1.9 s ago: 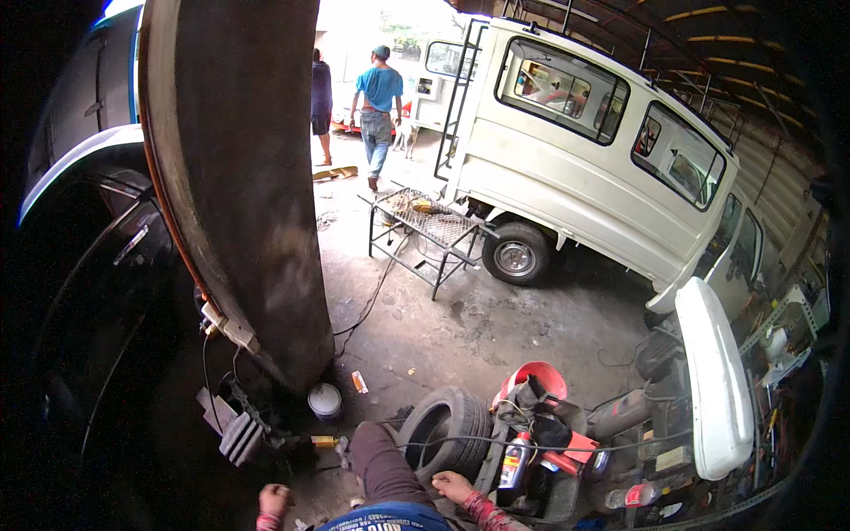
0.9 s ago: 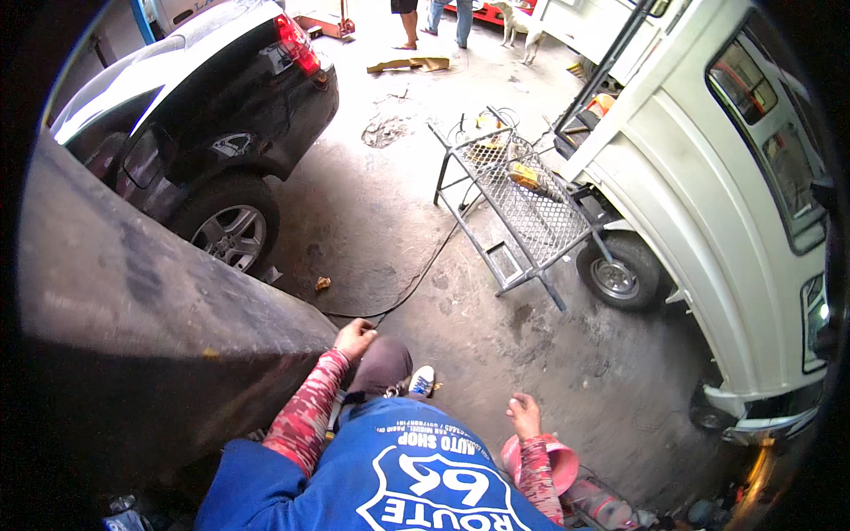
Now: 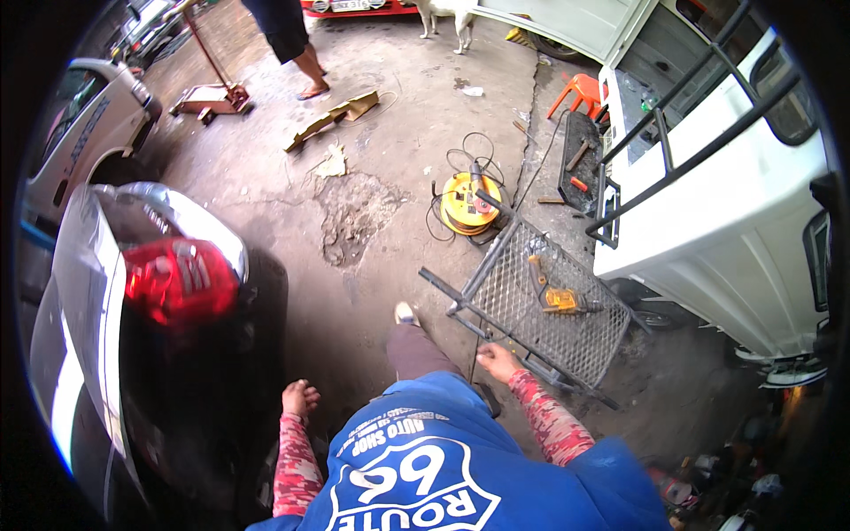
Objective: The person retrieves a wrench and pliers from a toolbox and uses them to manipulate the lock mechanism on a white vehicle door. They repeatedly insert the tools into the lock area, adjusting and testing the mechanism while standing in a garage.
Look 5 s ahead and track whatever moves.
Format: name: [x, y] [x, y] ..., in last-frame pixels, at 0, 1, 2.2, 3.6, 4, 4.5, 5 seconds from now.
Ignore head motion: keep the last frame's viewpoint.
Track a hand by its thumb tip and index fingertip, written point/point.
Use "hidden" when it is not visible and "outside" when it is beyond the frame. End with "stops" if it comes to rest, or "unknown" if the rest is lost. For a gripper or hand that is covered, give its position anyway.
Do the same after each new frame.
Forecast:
green-handled metal pliers: hidden hidden hidden [679, 253] [737, 152] [642, 29] outside
left hand: [305, 380]/[309, 382] [354, 121]/[352, 126] [550, 74]/[545, 76] [672, 236]/[670, 238] [729, 148]/[721, 150] [630, 24]/[624, 28] outside
right hand: [478, 358]/[482, 351] [501, 107]/[503, 113] [623, 158]/[625, 166] [645, 210]/[642, 229] [655, 221]/[653, 236] [645, 44]/[638, 44] outside

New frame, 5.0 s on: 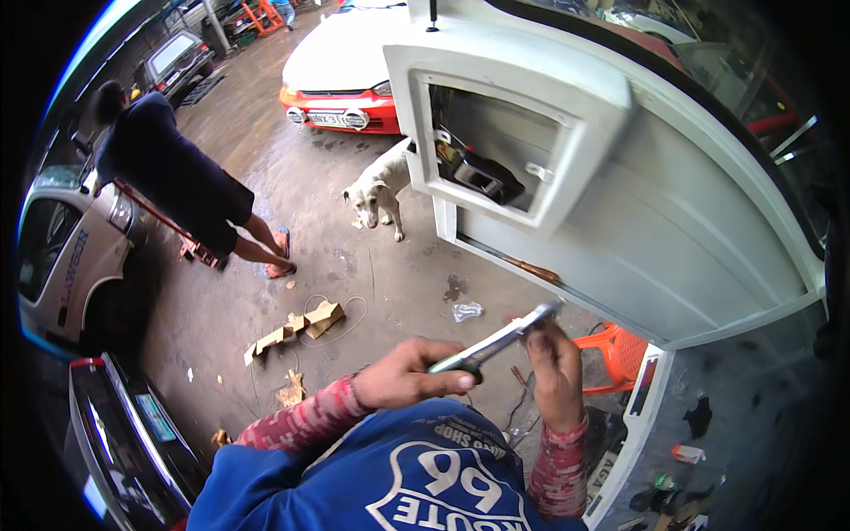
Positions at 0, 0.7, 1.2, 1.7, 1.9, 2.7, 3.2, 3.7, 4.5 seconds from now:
green-handled metal pliers: [494, 344] [389, 174] [384, 180] [343, 200] [327, 208] hidden hidden hidden [370, 187]
black door handle and lock assembly: [483, 178] [478, 181] [476, 192] hidden hidden hidden hidden hidden [450, 227]
left hand: [472, 381]/[473, 382] [347, 203]/[377, 196] [324, 179]/[367, 181] [324, 201]/[371, 198] [312, 218]/[356, 219] [297, 218]/[302, 212] [315, 207]/[307, 197] [313, 182]/[353, 190] [311, 181]/[321, 197]
right hand: [531, 330]/[514, 318] [475, 191]/[474, 164] [486, 192]/[484, 170] [485, 235]/[484, 210] [478, 242]/[476, 218] [465, 245]/[461, 220] [464, 237]/[471, 215] [443, 247]/[455, 215] [436, 227]/[453, 201]

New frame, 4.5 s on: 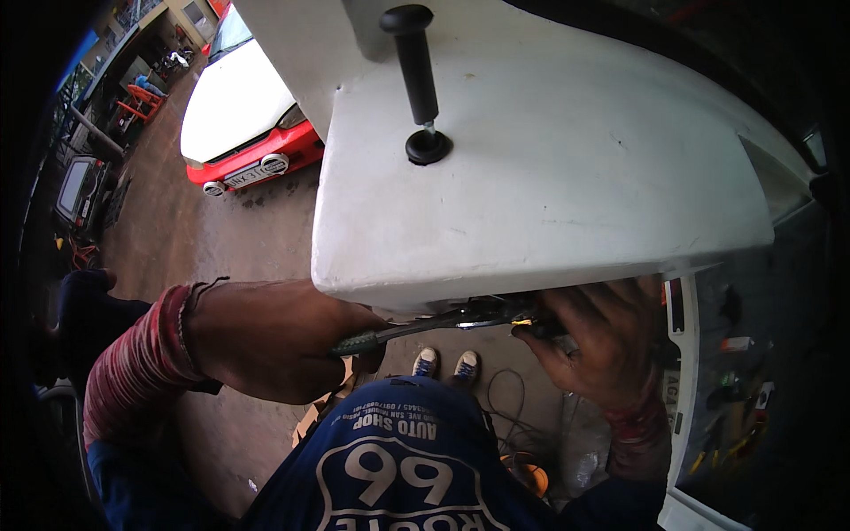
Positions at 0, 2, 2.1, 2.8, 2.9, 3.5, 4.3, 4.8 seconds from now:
green-handled metal pliers: [422, 327] [382, 406] [397, 408] [427, 368] [418, 373] [439, 378] [461, 404] [464, 400]
black door handle and lock assembly: [547, 323] [600, 334] [602, 334] [613, 321] [613, 326] [614, 345] [624, 365] [627, 365]
left hand: [338, 371]/[358, 370] [331, 462]/[362, 459] [339, 459]/[368, 451] [360, 410]/[422, 391] [351, 416]/[421, 395] [361, 423]/[442, 388] [373, 449]/[444, 418] [373, 445]/[412, 435]
right hand: [526, 327]/[540, 290] [615, 340]/[649, 333] [618, 336]/[662, 338] [578, 321]/[604, 284] [580, 321]/[610, 288] [596, 356]/[609, 312] [590, 371]/[619, 325] [590, 370]/[629, 323]

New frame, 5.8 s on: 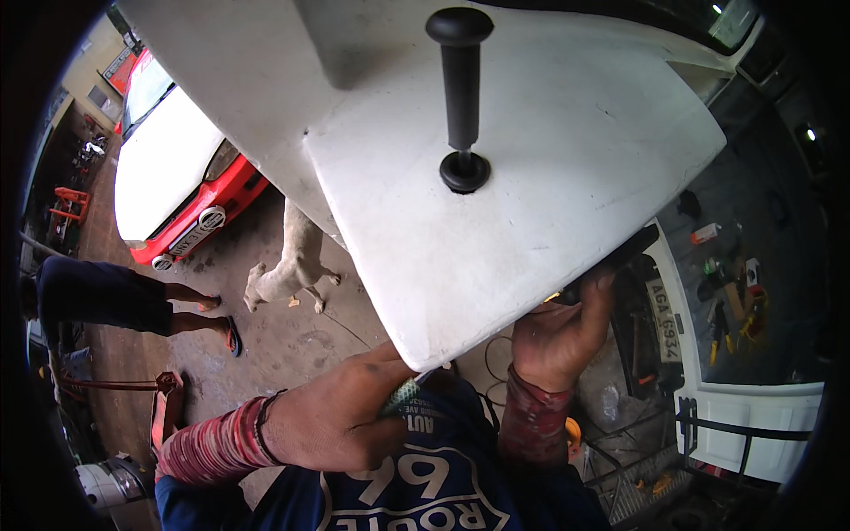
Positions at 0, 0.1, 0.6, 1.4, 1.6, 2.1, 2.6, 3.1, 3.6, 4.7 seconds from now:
green-handled metal pliers: [409, 389] [410, 386] [433, 416] [485, 335] [489, 340] [490, 332] [501, 332] [514, 334] [474, 313] [457, 260]
black door handle and lock assembly: [608, 265] [603, 267] [551, 282] [568, 273] [579, 284] [571, 273] [577, 283] [586, 287] [560, 248] [487, 189]
left hand: [387, 426]/[444, 376] [382, 429]/[438, 373] [388, 441]/[401, 400] [517, 328]/[495, 297] [537, 316]/[520, 300] [526, 304]/[514, 283] [534, 302]/[525, 283] [538, 302]/[534, 287] [509, 277]/[515, 277] [436, 203]/[442, 203]
right hand: [603, 284]/[583, 234] [596, 294]/[581, 245] [578, 291]/[559, 250] [585, 293]/[588, 243] [604, 310]/[594, 253] [561, 307]/[567, 241] [550, 309]/[537, 265] [561, 313]/[539, 271] [611, 238]/[638, 196] [529, 182]/[504, 168]

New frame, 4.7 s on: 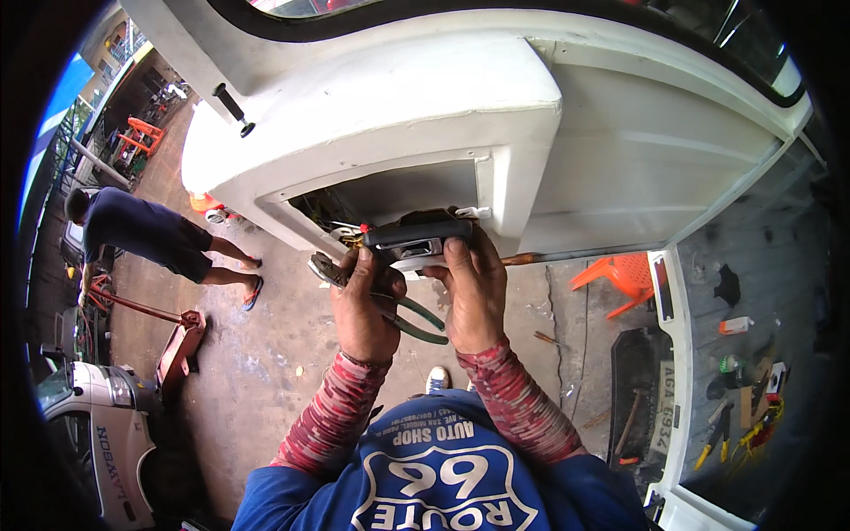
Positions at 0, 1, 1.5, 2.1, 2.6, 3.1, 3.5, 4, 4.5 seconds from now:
green-handled metal pliers: [372, 297] [322, 222] [323, 220] [316, 233] [296, 243] [297, 255] [282, 269] [363, 253] [391, 228]
black door handle and lock assembly: [417, 239] [435, 196] [432, 200] [423, 200] [405, 202] [401, 224] [406, 224] [406, 194] [409, 197]
left hand: [362, 245]/[376, 244] [360, 206]/[316, 197] [359, 209]/[308, 199] [341, 215]/[308, 212] [323, 231]/[311, 220] [321, 238]/[311, 246] [304, 246]/[303, 239] [412, 242]/[353, 225] [436, 225]/[349, 203]
right hand: [453, 240]/[449, 219] [462, 196]/[467, 169] [462, 201]/[460, 173] [454, 193]/[443, 163] [432, 206]/[423, 173] [422, 231]/[425, 191] [429, 227]/[426, 192] [442, 189]/[418, 161] [473, 193]/[415, 173]

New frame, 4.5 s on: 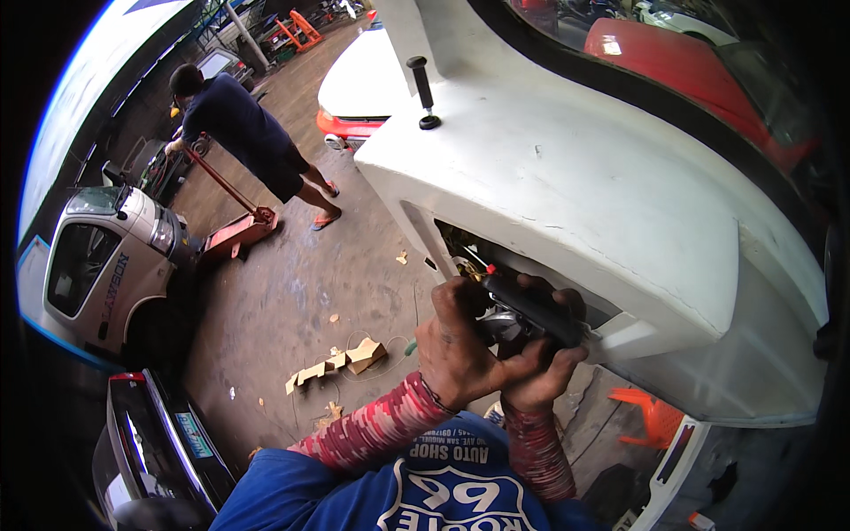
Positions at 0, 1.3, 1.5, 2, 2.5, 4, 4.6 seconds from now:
green-handled metal pliers: [497, 327] [443, 237] [446, 229] [450, 231] [442, 252] [423, 265] [416, 281]
black door handle and lock assembly: [531, 311] [543, 269] [545, 266] [554, 275] [540, 304] [517, 321] [528, 337]
left hand: [537, 345]/[471, 279] [472, 235]/[451, 205] [485, 238]/[457, 206] [495, 243]/[460, 215] [486, 278]/[466, 218] [468, 273]/[446, 247] [458, 288]/[445, 256]
right hand: [589, 357]/[550, 285] [601, 304]/[588, 241] [604, 301]/[589, 242] [619, 304]/[589, 240] [581, 347]/[564, 274] [526, 344]/[523, 318] [504, 367]/[534, 324]

